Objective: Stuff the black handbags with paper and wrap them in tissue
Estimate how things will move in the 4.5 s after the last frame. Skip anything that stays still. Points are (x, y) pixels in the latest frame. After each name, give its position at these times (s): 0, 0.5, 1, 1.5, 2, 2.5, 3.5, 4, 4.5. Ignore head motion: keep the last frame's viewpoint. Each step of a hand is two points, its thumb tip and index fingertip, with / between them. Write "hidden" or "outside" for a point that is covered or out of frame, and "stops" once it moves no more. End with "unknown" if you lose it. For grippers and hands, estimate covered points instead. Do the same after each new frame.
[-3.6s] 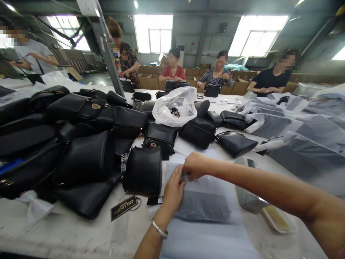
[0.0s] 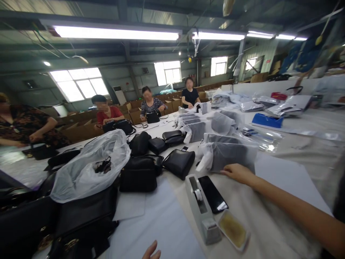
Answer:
black handbag wrapped in white tissue: (233, 156) (220, 142) stops
black zippered handbag with gold charm: (139, 174) (139, 174) (139, 174) (137, 179) (158, 247) outside (161, 258) stops
small white paper piece: (130, 205) (130, 205) (130, 205) (130, 205) (130, 205) (130, 205) (134, 203) (117, 230) outside

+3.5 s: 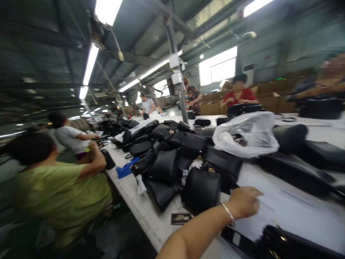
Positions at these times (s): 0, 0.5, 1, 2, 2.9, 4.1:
small white paper piece: (261, 186) (249, 190) (232, 195) outside outside outside
left hand: (258, 201)/(264, 195) (256, 188)/(261, 190) (235, 192)/(233, 192) outside/(260, 258) (248, 251)/outside outside

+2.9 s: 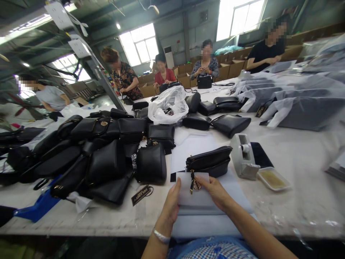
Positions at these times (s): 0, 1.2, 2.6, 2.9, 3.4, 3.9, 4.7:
left hand: (181, 179)/(187, 181) (191, 185)/(192, 179) (190, 191)/(185, 178) (193, 189)/(192, 187) (194, 187)/(192, 185) stops
right hand: (197, 177)/(194, 180) (194, 179)/(194, 181) (193, 185)/(199, 195) (192, 178)/(199, 192) (257, 162)/(256, 160) (261, 166)/(257, 165) (202, 186)/(201, 189)

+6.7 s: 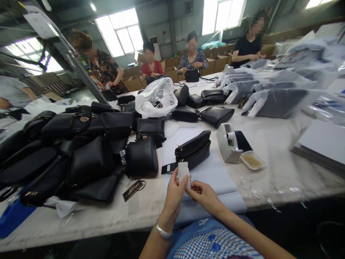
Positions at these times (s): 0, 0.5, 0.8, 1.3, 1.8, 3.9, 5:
small white paper piece: (184, 176) (183, 180) (183, 178) (182, 178) (182, 178) (177, 181) (167, 164)
left hand: (187, 176)/(179, 167) (183, 186)/(177, 178) (183, 185)/(177, 179) (183, 184)/(176, 178) (183, 184)/(177, 178) (178, 191)/(174, 182) (168, 173)/(171, 158)
right hand: (185, 190)/(189, 193) (209, 169)/(206, 168) (237, 145)/(236, 147) (239, 155)/(237, 156) (204, 177)/(203, 180) unknown

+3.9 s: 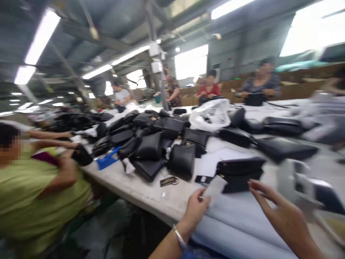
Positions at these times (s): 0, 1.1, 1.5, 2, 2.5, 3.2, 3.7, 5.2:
black zippered handbag with gold charm: (240, 175) (239, 167) (234, 177) (241, 182) stops
small white paper piece: (215, 191) (208, 172) (205, 179) stops
large white tissue sheet: (243, 201) (243, 201) (243, 201) (243, 201) (233, 205) (237, 217) (237, 217) (234, 194)
left hand: (213, 199)/(209, 192) (206, 180)/(211, 169) (198, 183)/(203, 173) (218, 224)/(222, 204) (206, 219)/(221, 225) (234, 242)/(244, 232) (225, 195)/(230, 185) (219, 165)/(220, 154)

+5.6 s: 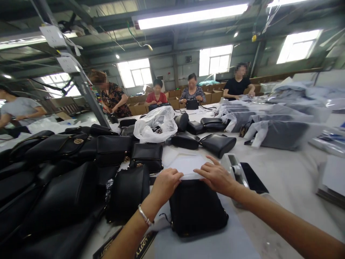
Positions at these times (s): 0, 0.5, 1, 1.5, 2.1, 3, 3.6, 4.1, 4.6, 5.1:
large white tissue sheet: (199, 219) (202, 233) (199, 237) (201, 240) (203, 241) (202, 239) (191, 212) (198, 210) (196, 210) (195, 208)
left hand: (181, 181)/(185, 176) (187, 195)/(189, 185) (163, 193)/(168, 185) (165, 189)/(160, 176) (199, 214)/(196, 195) (199, 214)/(197, 195) (193, 192)/(194, 187) (186, 189)/(187, 190) (183, 185)/(185, 181) (186, 186)/(191, 176)
right hand: (203, 177)/(194, 172) (210, 191)/(199, 189) (211, 193)/(201, 190) (213, 195)/(203, 192) outside/(222, 255) outside (211, 196)/(207, 197) (202, 181)/(202, 182) (201, 179)/(203, 180) (201, 178)/(203, 179)

